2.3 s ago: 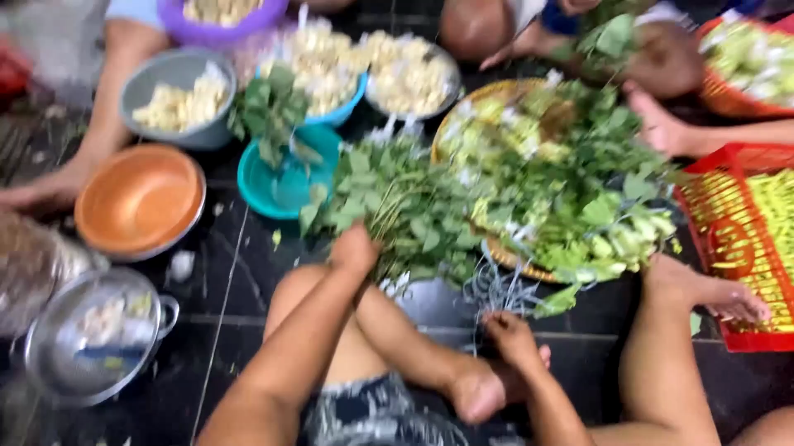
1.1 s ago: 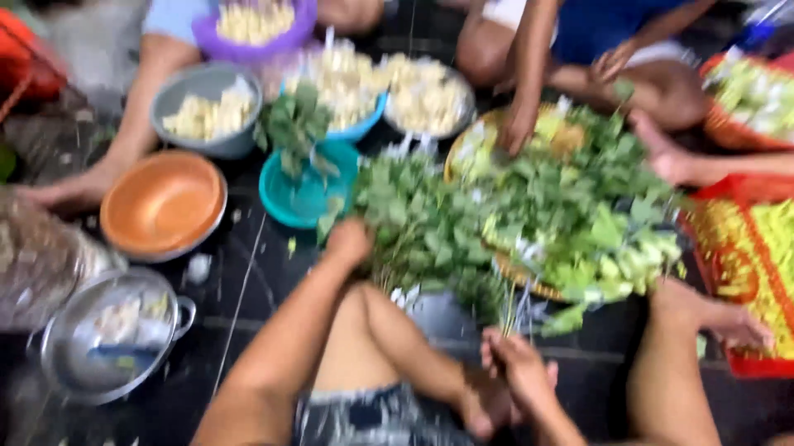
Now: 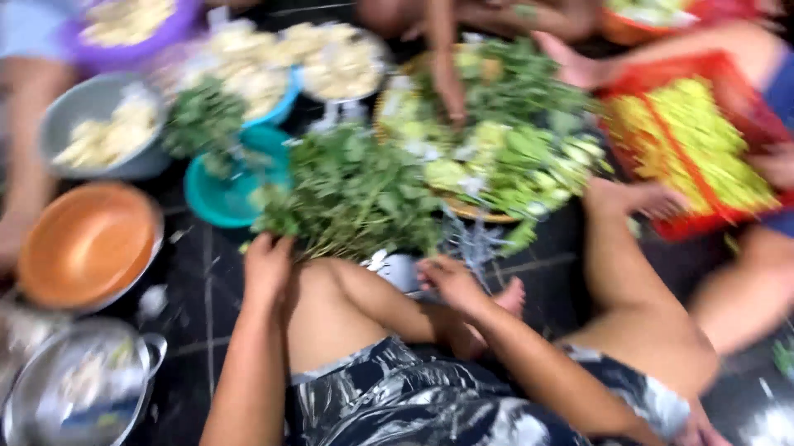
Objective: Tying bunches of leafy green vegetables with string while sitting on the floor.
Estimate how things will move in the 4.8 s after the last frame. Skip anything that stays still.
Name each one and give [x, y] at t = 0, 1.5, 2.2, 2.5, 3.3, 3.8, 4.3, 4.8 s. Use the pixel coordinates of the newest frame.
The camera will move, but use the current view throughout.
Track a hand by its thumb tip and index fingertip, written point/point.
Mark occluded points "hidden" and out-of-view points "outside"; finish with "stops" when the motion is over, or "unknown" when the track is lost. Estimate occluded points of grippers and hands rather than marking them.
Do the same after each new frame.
bunch of leafy greens with long green stems: hidden hidden hidden [332, 229] [334, 250] [327, 263] [321, 274] [243, 302]
left hand: [290, 239]/[288, 233] [313, 262]/[304, 257] [306, 233]/[298, 226] [320, 250]/[319, 256] [335, 279]/[340, 293] unknown
right hand: [423, 266]/[418, 267] [382, 236]/[380, 251] [393, 212]/[395, 215] [453, 163]/[450, 167] [363, 274]/[366, 263] [362, 260]/[369, 243] [355, 179]/[363, 195] [377, 187]/[404, 200]

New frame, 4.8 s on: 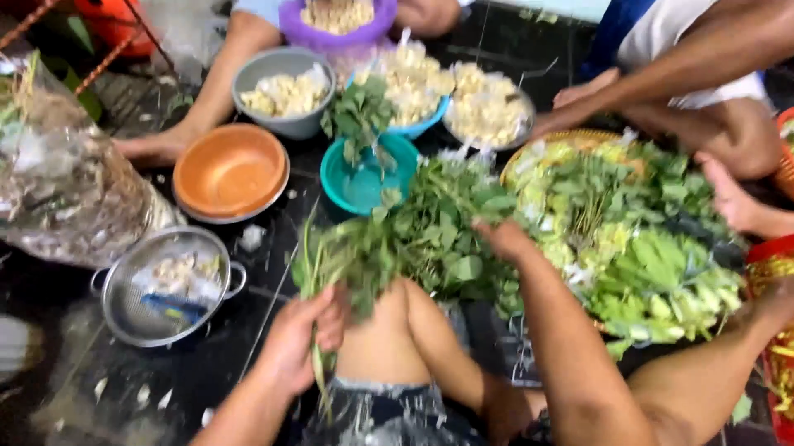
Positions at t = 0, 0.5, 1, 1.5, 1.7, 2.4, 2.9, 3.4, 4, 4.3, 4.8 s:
bunch of leafy greens with long green stems: [347, 273] [370, 291] [371, 299] [383, 224] [402, 218] [392, 293] [392, 288] [394, 292] [382, 290] [384, 294] [385, 279]
piece of pale grey string: hidden hidden [507, 317] [508, 314] [492, 316] [428, 323] [376, 328] hidden hidden hidden hidden
left hand: [330, 289]/[336, 299] [358, 318]/[355, 332] [349, 317]/[358, 335] [361, 256]/[371, 270] [386, 262]/[388, 278] [382, 329]/[377, 333] [388, 321]/[381, 316] [397, 320]/[385, 309] [376, 312]/[376, 317] [368, 300]/[379, 312] [373, 290]/[378, 300]
right hand: [479, 220]/[497, 242] [482, 310]/[482, 312] [503, 319]/[508, 321] [501, 298]/[499, 294] [406, 306]/[406, 303] [382, 325]/[369, 313] [394, 340]/[396, 329] [392, 361]/[405, 348] [424, 288]/[425, 288] [415, 274]/[417, 275] [392, 335]/[400, 323]

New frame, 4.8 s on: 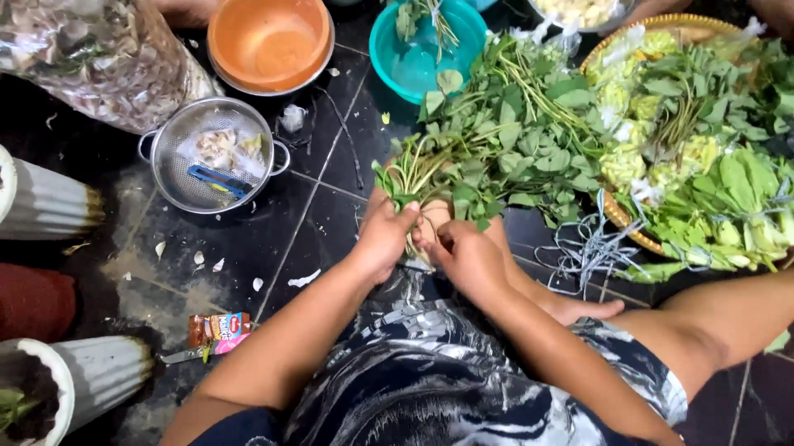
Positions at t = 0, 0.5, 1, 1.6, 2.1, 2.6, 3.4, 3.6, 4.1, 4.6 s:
bunch of leafy greens with long green stems: [428, 186] [441, 192] [445, 185] [436, 201] [443, 193] [428, 208] [432, 197] [433, 197] [435, 201] [441, 206]
left hand: [414, 196]/[419, 208] [433, 239]/[420, 245] [425, 245]/[417, 245] [436, 252]/[419, 241] [430, 249]/[423, 241] [430, 255]/[422, 242] [414, 237]/[419, 239] [414, 232]/[420, 234] [426, 255]/[428, 238] [417, 250]/[423, 246]
right hand: [430, 245]/[439, 234] [436, 234]/[433, 227] [431, 229]/[413, 221] [448, 219]/[435, 198] [458, 179]/[462, 177] [435, 207]/[433, 191] [434, 220]/[440, 216] [436, 222]/[438, 226] [423, 220]/[417, 202] [458, 253]/[460, 245]

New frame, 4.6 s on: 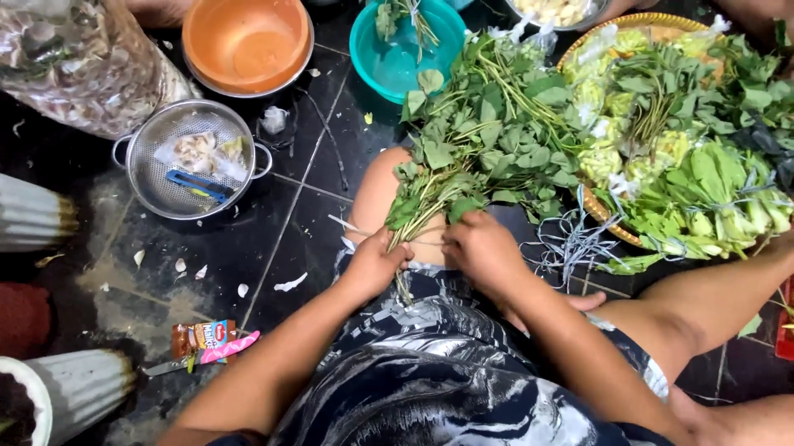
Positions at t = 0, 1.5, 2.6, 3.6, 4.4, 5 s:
piece of pale grey string: [361, 232] [380, 226] [419, 206] [438, 197] [434, 211] [438, 204]
left hand: [405, 247]/[411, 243] [367, 213]/[345, 193] [415, 210]/[413, 183] [425, 216]/[428, 217] [421, 193]/[426, 193] [421, 197]/[427, 195]
right hand: [446, 249]/[448, 240] [453, 255]/[449, 249] [427, 191]/[440, 174] [432, 171]/[433, 137] [435, 219]/[436, 216] [427, 213]/[438, 197]

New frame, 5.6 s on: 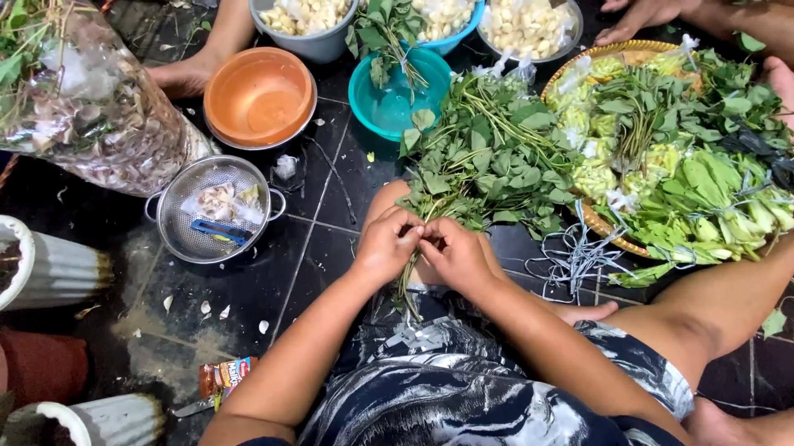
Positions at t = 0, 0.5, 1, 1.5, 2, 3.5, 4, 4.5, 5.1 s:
bunch of leafy greens with long green stems: [431, 216] [433, 218] [434, 211] [426, 217] [432, 233] [429, 224] [429, 222] [426, 233] [425, 235]
piece of pale grey string: [421, 230] [413, 234] [412, 234] [408, 246] [430, 259] [404, 257] [404, 258] [403, 266] [398, 270]
left hand: [421, 231]/[423, 229] [413, 231]/[419, 228] [401, 228]/[408, 228] [372, 237]/[379, 243] [420, 259]/[406, 240] [400, 258]/[401, 251] [395, 269]/[398, 261] [397, 275]/[399, 270] [391, 270]/[384, 262]
right hand: [422, 244]/[426, 237] [422, 241]/[422, 237] [429, 241]/[426, 240] [450, 247]/[452, 249] [454, 261]/[454, 256] [408, 271]/[413, 267] [409, 267]/[413, 265] [407, 273]/[410, 276] [421, 282]/[410, 283]

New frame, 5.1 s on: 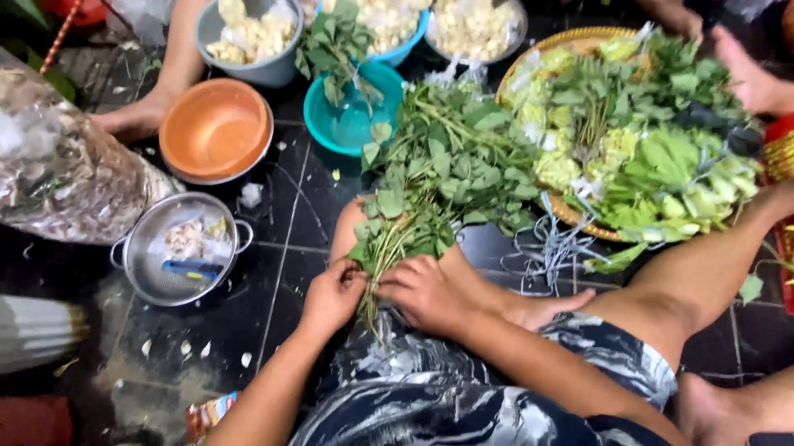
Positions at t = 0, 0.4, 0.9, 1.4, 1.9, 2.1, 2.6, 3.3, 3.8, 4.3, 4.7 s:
bunch of leafy greens with long green stems: [397, 242] [365, 206] [342, 50] [333, 90] stops
bunch of broad-leaved greens with thin stems: hidden hidden hidden hidden [630, 99] [630, 99] [630, 99] [620, 109] [643, 110] [637, 135] outside
bunch of leafy greens with brownish stems: [593, 99] [593, 99] [593, 99] [593, 99] [593, 99] [593, 99] [593, 99] [593, 99] [593, 99] [583, 135] [593, 115]
left hand: [366, 282]/[359, 274] [358, 226]/[341, 210] [377, 117]/[350, 108] [510, 263]/[515, 251] [510, 287]/[514, 281] [506, 283]/[510, 276] [503, 283]/[508, 273] [502, 287]/[506, 277] [514, 270]/[513, 262] [596, 189]/[592, 188] [571, 136]/[564, 136]
right hand: [392, 292]/[381, 294] [479, 285]/[471, 281] [512, 299]/[508, 290] [560, 263]/[556, 256] [601, 142]/[607, 160] [581, 137]/[595, 153] [607, 135]/[606, 149] [600, 147]/[617, 141] [663, 151]/[658, 157] [664, 184]/[658, 194] outside

